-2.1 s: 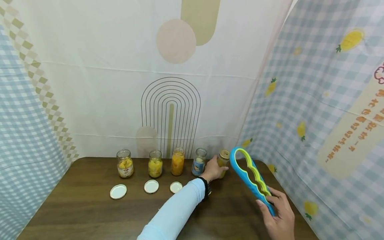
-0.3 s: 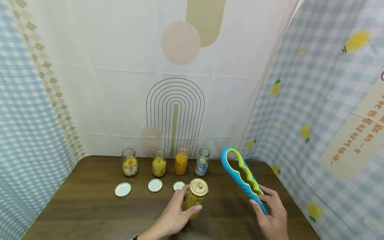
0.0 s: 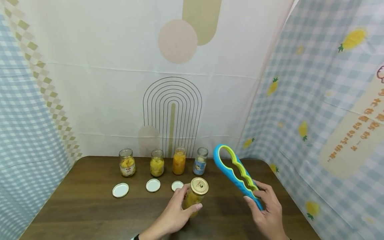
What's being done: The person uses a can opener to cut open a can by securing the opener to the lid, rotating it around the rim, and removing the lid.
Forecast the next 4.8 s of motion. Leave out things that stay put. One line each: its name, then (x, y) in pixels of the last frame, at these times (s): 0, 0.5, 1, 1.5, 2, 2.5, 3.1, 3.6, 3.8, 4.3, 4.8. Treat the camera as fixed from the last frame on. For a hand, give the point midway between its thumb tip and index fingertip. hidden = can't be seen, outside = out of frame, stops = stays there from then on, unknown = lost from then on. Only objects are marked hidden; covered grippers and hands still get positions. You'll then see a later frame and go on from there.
blue and green jar opener: (238, 175) (214, 175) (204, 180) (207, 183) (207, 187) (203, 194) (201, 195) (214, 178) (226, 173) (237, 173) (244, 171)
glass jar of yellow fruit: (195, 198) (196, 194) (193, 194) (194, 197) (196, 202) (194, 212) (193, 213) (190, 203) (188, 203) (186, 202) (197, 193)
gold jar lid with white underside: (200, 185) (201, 182) (201, 178) (203, 181) (204, 186) (199, 193) (198, 194) (212, 177) (224, 170) (236, 170) (242, 167)
left hand: (200, 193) (201, 187) (201, 186) (202, 189) (204, 194) (198, 201) (198, 203) (193, 197) (191, 198) (190, 197) (202, 188)
right hand: (248, 196) (230, 194) (220, 197) (221, 201) (225, 204) (224, 208) (223, 209) (231, 198) (239, 193) (249, 192) (255, 192)

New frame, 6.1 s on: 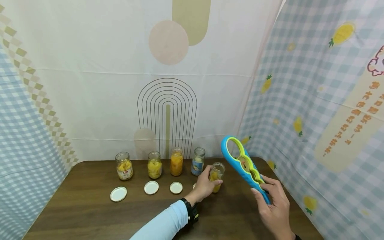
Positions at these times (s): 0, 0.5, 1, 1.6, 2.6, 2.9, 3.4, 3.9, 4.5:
blue and green jar opener: (245, 167) (245, 167) (243, 169) (241, 168) (228, 168) (226, 167) (216, 171) (203, 181) (202, 183)
glass jar of yellow fruit: (216, 177) (220, 170) (221, 166) stops
gold jar lid with white underside: (244, 164) (243, 164) (241, 165) (239, 165) (227, 166) (225, 165) (214, 169) (201, 180) (200, 183)
left hand: (220, 172) (223, 166) (224, 161) (224, 166) (179, 218) (178, 214) (191, 191) (201, 173) (200, 175)
right hand: (256, 189) (255, 189) (254, 190) (252, 189) (241, 189) (239, 189) (231, 192) (219, 199) (218, 201)

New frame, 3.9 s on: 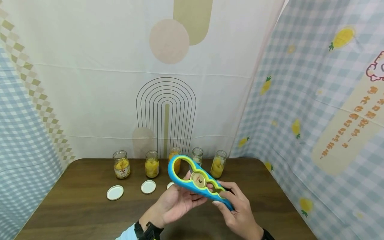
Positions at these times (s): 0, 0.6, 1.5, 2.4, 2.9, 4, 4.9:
blue and green jar opener: (200, 181) (199, 184) (237, 169) (252, 170) stops
gold jar lid with white underside: (198, 180) (198, 183) (183, 193) (200, 205) (220, 201) (223, 193) (221, 192)
left hand: (199, 174) (198, 176) (187, 194) (207, 205) (221, 203) (225, 194) (208, 203)
right hand: (216, 199) (215, 202) (246, 187) (260, 188) (261, 189) (261, 190) (258, 188)

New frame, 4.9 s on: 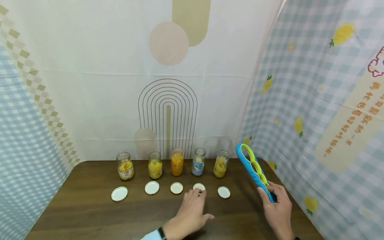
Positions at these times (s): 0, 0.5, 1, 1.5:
left hand: (211, 203) (170, 214) (164, 215) unknown

